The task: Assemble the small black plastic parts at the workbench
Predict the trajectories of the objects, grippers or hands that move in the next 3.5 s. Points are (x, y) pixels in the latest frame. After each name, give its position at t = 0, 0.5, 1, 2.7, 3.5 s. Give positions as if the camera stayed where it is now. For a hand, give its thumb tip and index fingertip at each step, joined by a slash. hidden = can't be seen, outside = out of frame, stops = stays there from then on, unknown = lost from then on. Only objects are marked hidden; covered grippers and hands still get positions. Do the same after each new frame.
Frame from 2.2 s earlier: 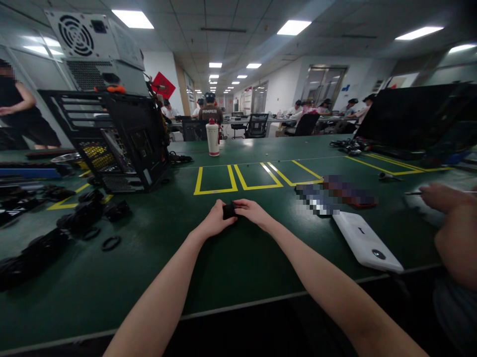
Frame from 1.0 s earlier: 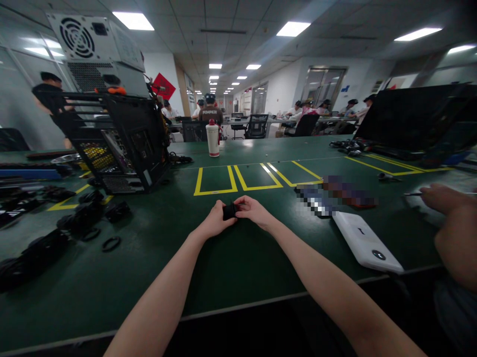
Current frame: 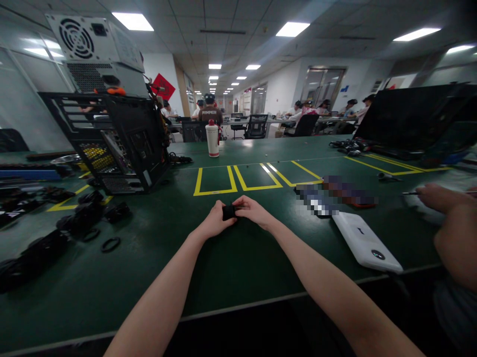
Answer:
small round black plastic assembly: (229, 211) (229, 212) (230, 211) (243, 209) (244, 218)
left hand: (234, 220)/(227, 211) (234, 220)/(228, 211) (236, 214)/(228, 211) (248, 212)/(240, 199) (249, 218)/(250, 211)

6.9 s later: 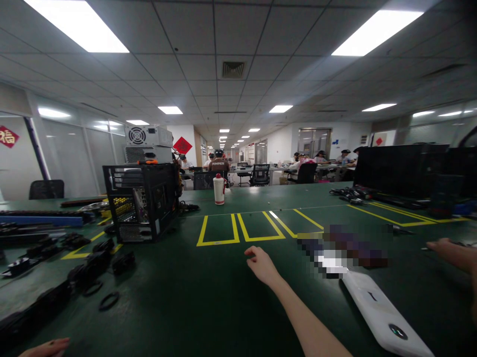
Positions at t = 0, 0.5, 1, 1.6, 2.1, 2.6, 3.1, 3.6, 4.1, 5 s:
small round black plastic assembly: hidden hidden (125, 329) (237, 262) (233, 262) (230, 261) (225, 265) stops
right hand: (250, 262)/(245, 254) (249, 262)/(244, 255) (247, 264)/(242, 256) (238, 261)/(235, 258) (238, 260)/(236, 255) (236, 265)/(232, 254) (231, 274)/(228, 259) (230, 270)/(227, 259) (230, 268)/(227, 259) (233, 260)/(229, 255)

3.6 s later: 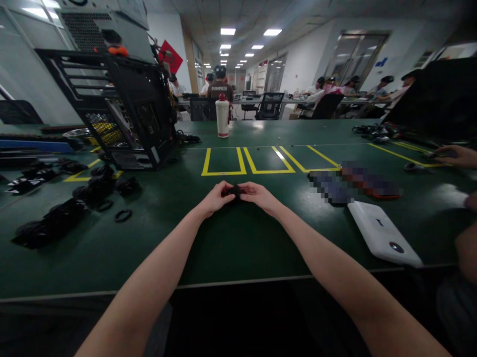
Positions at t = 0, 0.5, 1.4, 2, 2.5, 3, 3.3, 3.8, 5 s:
right hand: (240, 196)/(237, 187) (241, 195)/(237, 187) (244, 188)/(239, 183) (241, 190)/(238, 186) (243, 189)/(239, 186) (244, 187)/(239, 184) (244, 188)/(240, 185) (242, 189)/(239, 184) (234, 195)/(231, 187)

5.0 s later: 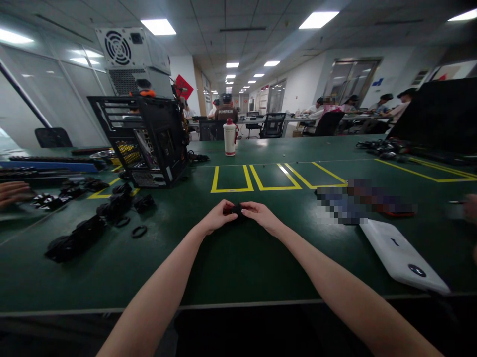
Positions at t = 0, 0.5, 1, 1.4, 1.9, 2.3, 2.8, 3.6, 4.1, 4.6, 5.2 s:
left hand: (237, 216)/(236, 208) (238, 220)/(235, 211) (243, 223)/(232, 209) stops

